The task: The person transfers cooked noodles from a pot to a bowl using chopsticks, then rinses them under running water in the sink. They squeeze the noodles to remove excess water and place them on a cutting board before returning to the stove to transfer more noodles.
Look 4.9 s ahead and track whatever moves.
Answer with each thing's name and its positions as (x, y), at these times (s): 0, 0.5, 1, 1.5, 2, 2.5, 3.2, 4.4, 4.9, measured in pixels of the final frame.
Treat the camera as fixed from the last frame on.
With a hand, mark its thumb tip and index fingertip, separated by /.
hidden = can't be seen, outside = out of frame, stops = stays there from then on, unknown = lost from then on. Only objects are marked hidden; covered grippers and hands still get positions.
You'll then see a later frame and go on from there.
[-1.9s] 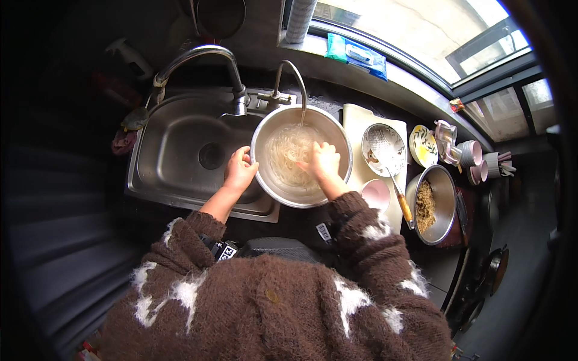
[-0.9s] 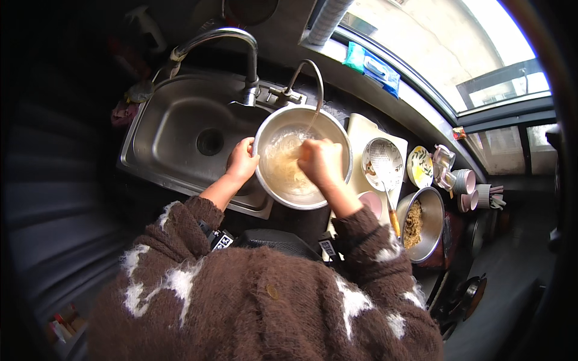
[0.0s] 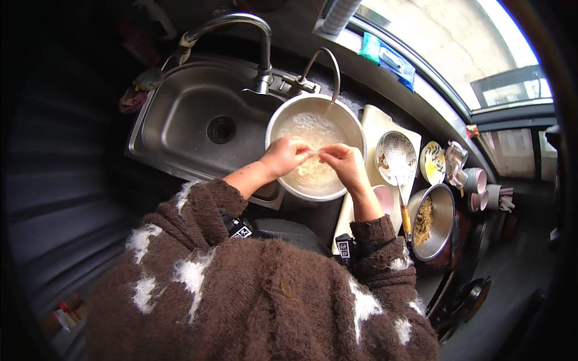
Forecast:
translucent noodles: (312, 164) (315, 161) (310, 162) (313, 158) (313, 160) (311, 153) (345, 142) (311, 148) (335, 143)
left hand: (308, 157)/(308, 151) (301, 147)/(300, 151) (307, 145)/(305, 149) (280, 120)/(281, 126) (258, 106)/(260, 112) (295, 162)/(307, 132) (346, 137)/(346, 128) (306, 150)/(311, 131) (335, 141)/(339, 132)
right hand: (320, 155)/(320, 153) (329, 161)/(327, 159) (312, 156)/(311, 155) (340, 166)/(338, 171) (360, 168)/(355, 172) (313, 169)/(330, 138) (352, 136)/(358, 119) (308, 154)/(318, 137) (341, 143)/(341, 130)

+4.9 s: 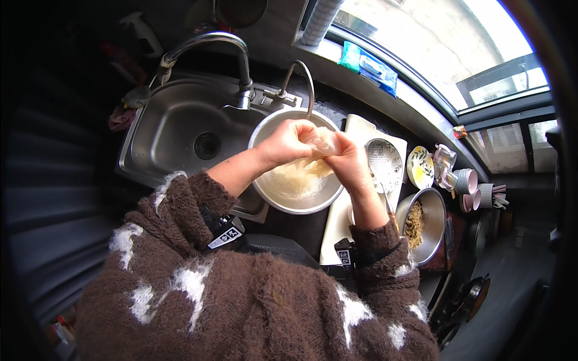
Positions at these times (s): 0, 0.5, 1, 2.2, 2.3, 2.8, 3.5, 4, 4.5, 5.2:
translucent noodles: (314, 155) (302, 164) (296, 170) (318, 152) (309, 162) (294, 169) (310, 158) (310, 155) (295, 171) (299, 169)
left hand: (314, 153)/(318, 144) (296, 156)/(299, 148) (281, 174)/(283, 159) (332, 142)/(332, 133) (319, 148)/(318, 141) (279, 167)/(278, 146) (312, 144)/(319, 141) (309, 142)/(315, 136) (283, 173)/(279, 169) (304, 155)/(308, 146)
right hand: (321, 154)/(319, 142) (312, 164)/(314, 153) (306, 182)/(314, 163) (331, 146)/(334, 141) (323, 156)/(326, 150) (310, 176)/(327, 148) (317, 161)/(315, 143) (321, 157)/(318, 143) (307, 187)/(308, 180) (299, 166)/(296, 152)

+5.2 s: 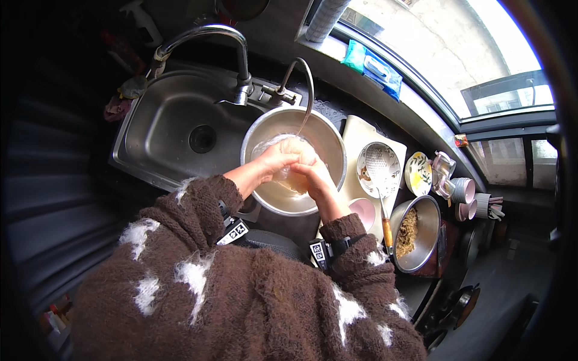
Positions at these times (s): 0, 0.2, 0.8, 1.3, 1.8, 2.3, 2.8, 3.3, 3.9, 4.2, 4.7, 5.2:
translucent noodles: (294, 170) (302, 160) (311, 155) (296, 156) (291, 168) (296, 163) (308, 154) (287, 168) (288, 167) (294, 166) (301, 161) (301, 153)
left hand: (300, 155)/(305, 146) (304, 152)/(311, 144) (296, 154)/(303, 157) (281, 157)/(285, 156) (282, 158)/(275, 139) (298, 157)/(302, 151) (298, 146)/(304, 142) (278, 160)/(272, 147) (280, 170)/(285, 150) (282, 154)/(277, 135) (296, 156)/(303, 144) (295, 139)/(301, 137)
right hand: (294, 167)/(292, 152) (309, 164)/(304, 146) (318, 153)/(319, 138) (306, 153)/(302, 140) (308, 175)/(317, 149) (293, 170)/(294, 153) (318, 161)/(316, 149) (299, 179)/(298, 168) (293, 177)/(298, 155) (307, 169)/(326, 149) (292, 164)/(293, 150) (309, 151)/(309, 143)

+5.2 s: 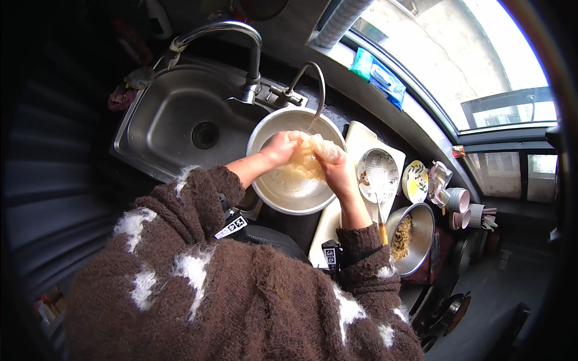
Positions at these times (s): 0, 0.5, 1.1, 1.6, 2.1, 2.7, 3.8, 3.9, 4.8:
translucent noodles: (305, 155) (290, 164) (292, 170) (293, 168) (313, 156) (296, 162) (291, 164) (292, 163) (314, 160)
left hand: (300, 140)/(305, 139) (282, 149)/(277, 137) (286, 175)/(290, 157) (301, 161)/(297, 150) (315, 150)/(324, 144) (283, 164)/(296, 160) (296, 149)/(300, 146) (296, 147)/(300, 145) (322, 141)/(326, 141)
right hand: (313, 153)/(313, 145) (301, 178)/(291, 170) (294, 178)/(298, 162) (291, 169)/(295, 158) (316, 160)/(315, 146) (313, 177)/(309, 176) (288, 162)/(294, 145) (290, 160)/(296, 145) (325, 150)/(325, 139)

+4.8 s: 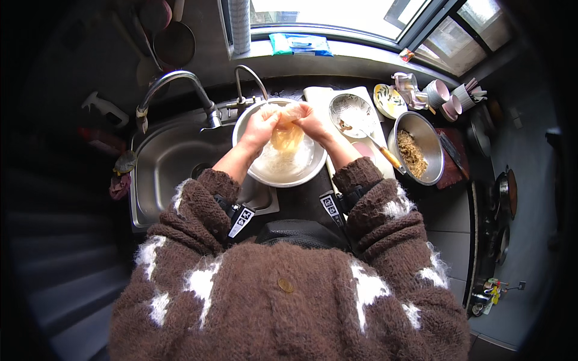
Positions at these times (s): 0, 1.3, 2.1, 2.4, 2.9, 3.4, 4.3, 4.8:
translucent noodles: (286, 132) (279, 149) (287, 108) (272, 120) (286, 132) (280, 144) (280, 157) (280, 145)
left hand: (280, 113)/(285, 112) (279, 147)/(281, 139) (278, 144)/(279, 136) (283, 135)/(285, 132) (298, 115)/(306, 118) (265, 134)/(269, 134) (276, 170)/(273, 142) (273, 141)/(269, 137)
right hand: (290, 119)/(285, 112) (277, 156)/(275, 141) (278, 80)/(274, 78) (267, 102)/(266, 99) (280, 163)/(282, 135) (296, 129)/(292, 127) (285, 156)/(279, 142) (280, 147)/(280, 134)

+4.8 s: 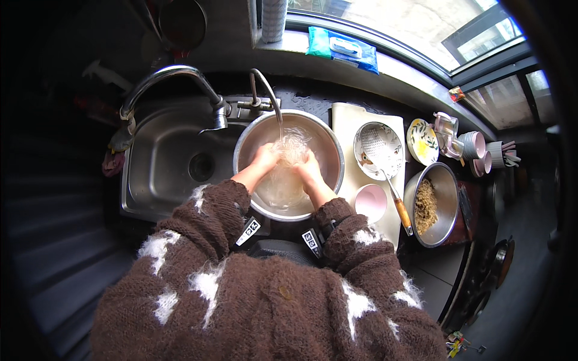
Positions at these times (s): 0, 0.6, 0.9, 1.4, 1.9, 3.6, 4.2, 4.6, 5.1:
translucent noodles: (290, 159) (295, 162) (296, 156) (291, 165) (290, 163) (283, 170) (289, 164) (305, 151) (288, 166)
left hand: (283, 154)/(280, 146) (293, 152)/(298, 147) (282, 147)/(287, 137) (268, 146)/(272, 133) (287, 173)/(279, 147) (278, 183)/(284, 151) (274, 160)/(277, 138) (298, 177)/(302, 158) (288, 148)/(294, 146)
right hand: (289, 163)/(293, 147) (307, 152)/(302, 149) (316, 141)/(310, 146) (310, 148)/(312, 143) (286, 178)/(297, 156) (289, 176)/(289, 148) (294, 158)/(293, 150) (305, 133)/(303, 110) (298, 156)/(298, 140)

